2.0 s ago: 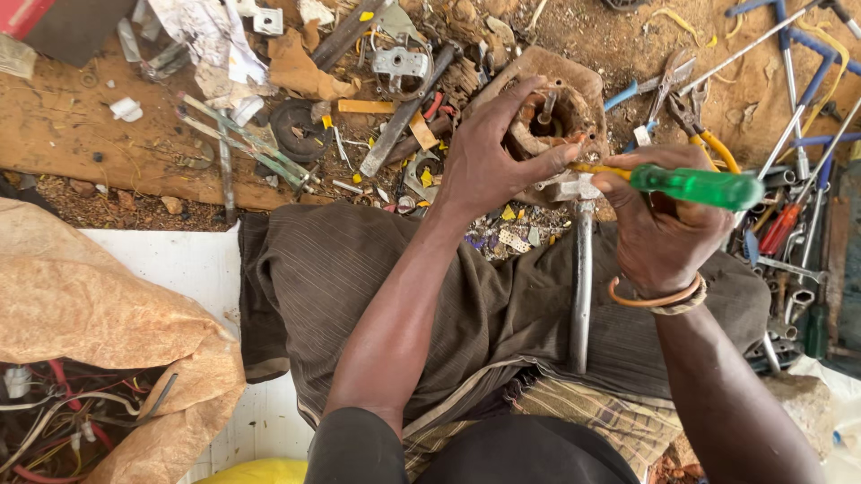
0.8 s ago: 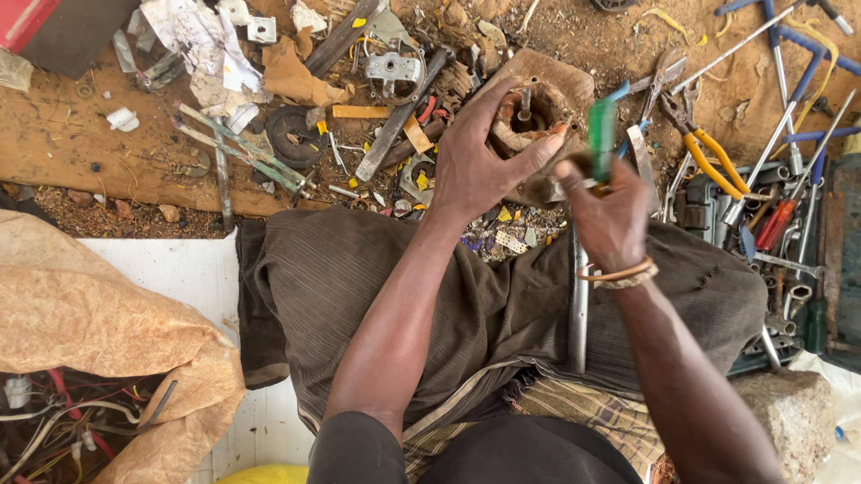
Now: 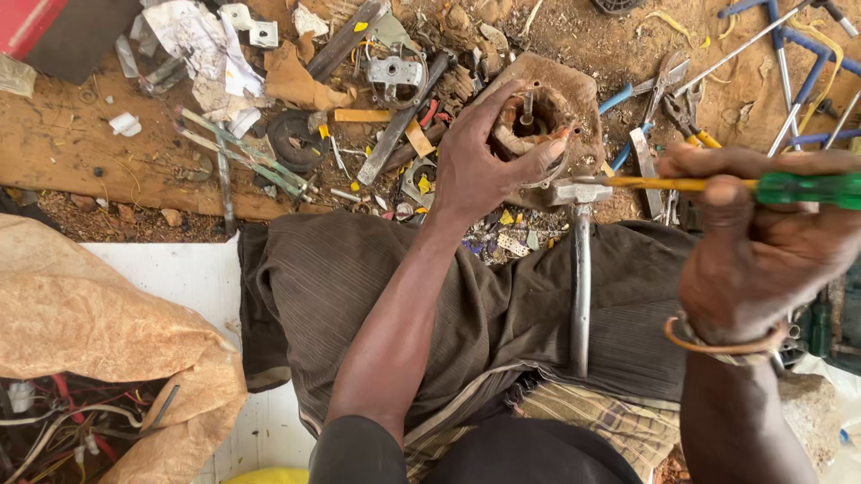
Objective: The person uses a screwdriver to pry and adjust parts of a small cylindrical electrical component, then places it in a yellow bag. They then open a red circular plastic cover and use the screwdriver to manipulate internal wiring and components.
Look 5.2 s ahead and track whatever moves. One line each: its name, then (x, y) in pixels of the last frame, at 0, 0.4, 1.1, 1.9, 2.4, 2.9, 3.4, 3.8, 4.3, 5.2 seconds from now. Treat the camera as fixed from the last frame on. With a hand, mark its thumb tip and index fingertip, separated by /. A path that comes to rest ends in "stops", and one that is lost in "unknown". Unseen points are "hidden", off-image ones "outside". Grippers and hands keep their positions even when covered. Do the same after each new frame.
green-handled screwdriver: (747, 187) (674, 171) (644, 157) (679, 162) (710, 143) (692, 149) (684, 154) (675, 151) (669, 150) (662, 144)
right hand: (735, 176)/(775, 152) (636, 161)/(689, 148) (596, 148)/(632, 132) (628, 149)/(668, 136) (674, 129)/(705, 128) (647, 142)/(701, 135) (632, 144)/(689, 134) (623, 147)/(690, 142) (621, 150)/(679, 134) (610, 153)/(643, 128)

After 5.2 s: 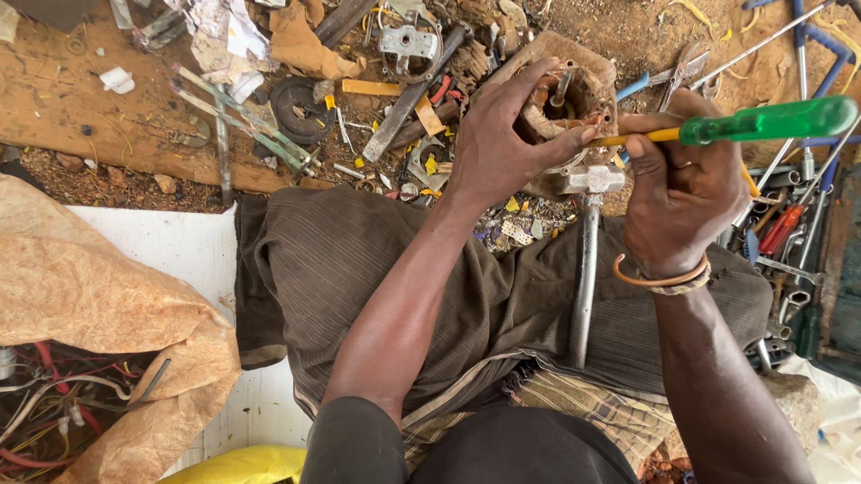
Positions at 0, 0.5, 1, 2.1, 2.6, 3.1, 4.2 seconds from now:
green-handled screwdriver: (697, 132) (705, 129) (697, 143) (604, 153) (609, 122) (624, 163) (714, 284)
rusty motor core with shaft: (561, 105) (555, 101) (556, 101) (540, 91) (543, 107) (458, 72) (396, 108)
round spoked metal end bracket: hidden hidden hidden (571, 136) (579, 154) (574, 180) (678, 288)
left hand: (585, 144)/(547, 65) (587, 137)/(540, 56) (579, 135)/(542, 57) (555, 117)/(533, 54) (527, 93)/(531, 60) (421, 57)/(438, 67) (546, 371)/(540, 365)
right hand: (640, 139)/(678, 114) (634, 134)/(661, 118) (643, 134)/(651, 124) (572, 151)/(566, 147) (567, 169)/(597, 116) (573, 191)/(598, 146) (702, 320)/(693, 265)

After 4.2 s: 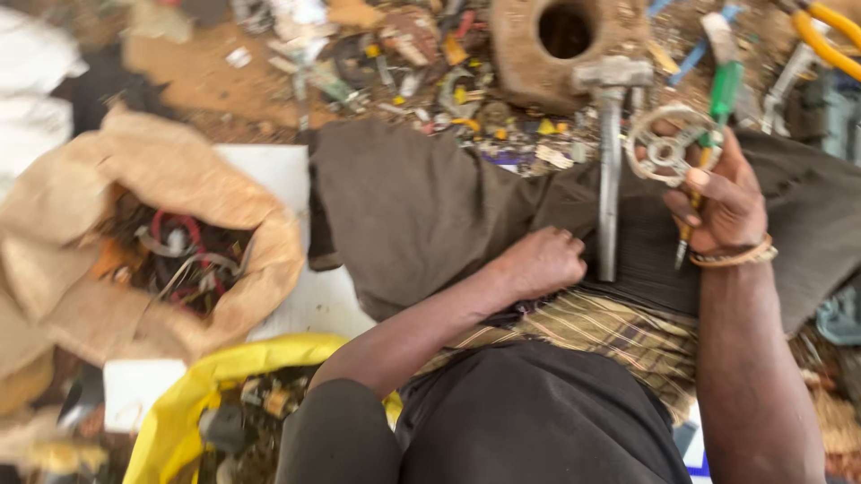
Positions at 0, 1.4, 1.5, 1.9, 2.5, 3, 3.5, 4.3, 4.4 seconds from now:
green-handled screwdriver: (713, 132) (690, 147) (665, 151) (632, 127) (682, 219) (760, 411) (652, 94) stops
round spoked metal end bracket: (671, 145) (630, 168) (607, 174) (580, 123) (586, 139) (566, 134) (634, 110) (625, 101) (622, 105)
left hand: (563, 275)/(558, 270) (489, 318)/(500, 301) (517, 241)/(540, 217) (569, 129)/(568, 111) (594, 139)/(591, 120) (570, 129)/(574, 120) (630, 107)/(627, 87) (619, 111)/(617, 77) (625, 102)/(617, 88)
right hand: (696, 172)/(693, 120) (655, 219)/(652, 120) (632, 224)/(628, 125) (581, 191)/(603, 92) (650, 245)/(674, 215) (757, 422)/(748, 405) (681, 67)/(634, 95) (649, 110)/(638, 72) (648, 112)/(638, 75)

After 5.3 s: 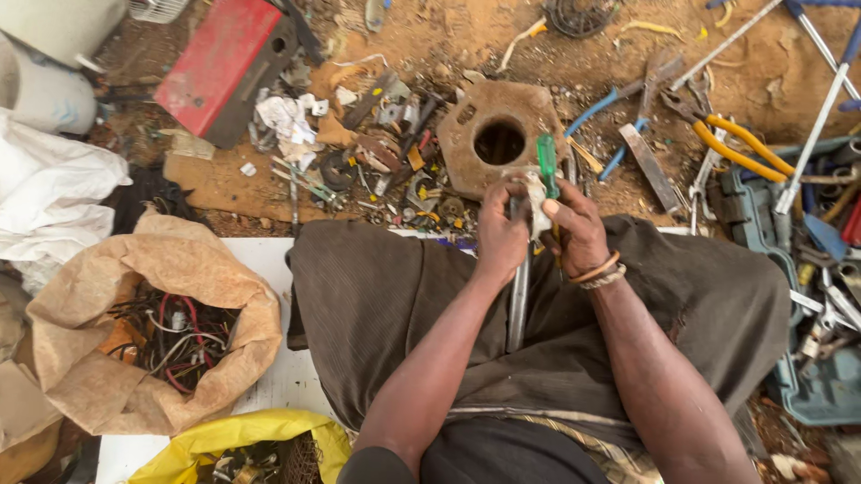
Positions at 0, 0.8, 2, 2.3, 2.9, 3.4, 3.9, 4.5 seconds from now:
green-handled screwdriver: (552, 191) (549, 191) (553, 213) (476, 250) (490, 253) (657, 145) (655, 131) (613, 165)
round spoked metal end bracket: (530, 202) (529, 199) (550, 203) (462, 273) hidden hidden hidden hidden
left hand: (533, 200)/(528, 193) (532, 203)/(529, 195) (246, 449)/(233, 435) (403, 376)/(367, 308) outside (380, 183)/(369, 168) (328, 64)/(329, 68) (404, 119)/(381, 81)
right hand: (551, 203)/(539, 179) (549, 201)/(536, 178) (595, 172)/(531, 176) (487, 240)/(460, 246) (501, 229)/(471, 246) (694, 133)/(647, 153) (706, 105)/(648, 129) (655, 142)/(606, 167)

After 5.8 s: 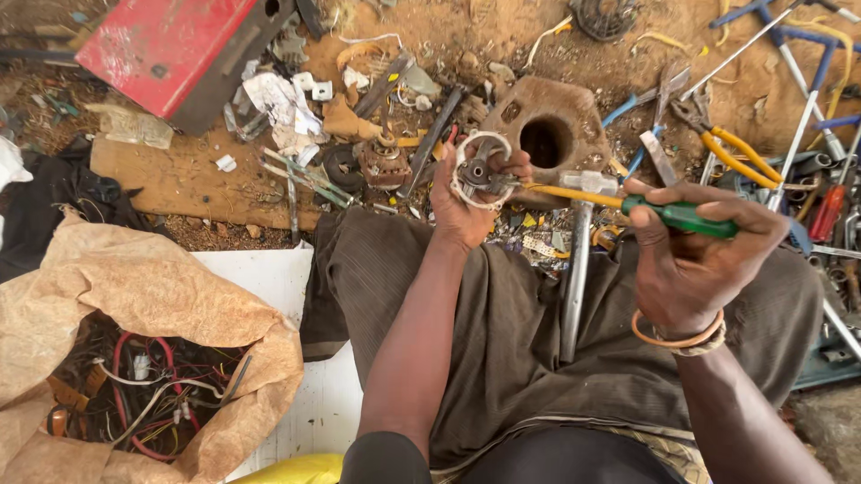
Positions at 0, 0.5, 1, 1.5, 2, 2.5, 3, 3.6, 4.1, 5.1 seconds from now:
green-handled screwdriver: (628, 204) (613, 192) (613, 184) (597, 173) (587, 136) (585, 134) (605, 189) (594, 163) (587, 159) (538, 124)
metal end bracket with dark hub: (484, 171) (479, 164) (477, 162) (473, 160) (489, 170) (485, 164) (490, 166) (481, 157) (479, 155) (469, 148)
left hand: (444, 147)/(500, 142) (443, 144)/(491, 138) (442, 143)/(488, 135) (442, 142)/(484, 134) (461, 148)/(504, 148) (452, 144)/(489, 138) (476, 148)/(503, 144) (459, 138)/(491, 137) (451, 133)/(486, 131) (436, 125)/(474, 121)
right hand: (650, 207)/(720, 209) (634, 192)/(691, 199) (632, 185)/(690, 188) (615, 170)/(668, 151) (529, 150)/(548, 131) (610, 141)/(645, 85) (609, 201)/(615, 194) (588, 183)/(584, 160) (599, 172)/(610, 163) (560, 127)/(565, 94)

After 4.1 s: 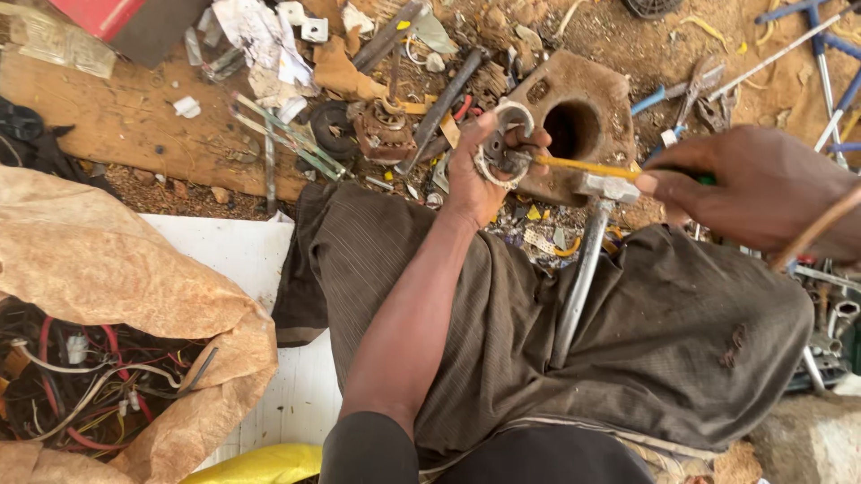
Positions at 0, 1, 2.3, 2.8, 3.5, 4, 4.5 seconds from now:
green-handled screwdriver: (643, 176) (626, 144) (646, 141) (663, 113) (628, 103) (620, 97) (613, 101)
left hand: (481, 117)/(521, 119) (463, 104)/(511, 105) (473, 110)/(519, 106) (478, 111)/(530, 112) (478, 109)/(531, 113) (481, 110)/(525, 106) (486, 112)/(521, 109)
right hand: (657, 196)/(666, 183) (657, 154)/(675, 113) (570, 143)/(593, 115) (575, 117)/(603, 113) (541, 109)/(565, 93) (525, 110)/(543, 83) (526, 128)/(541, 96)

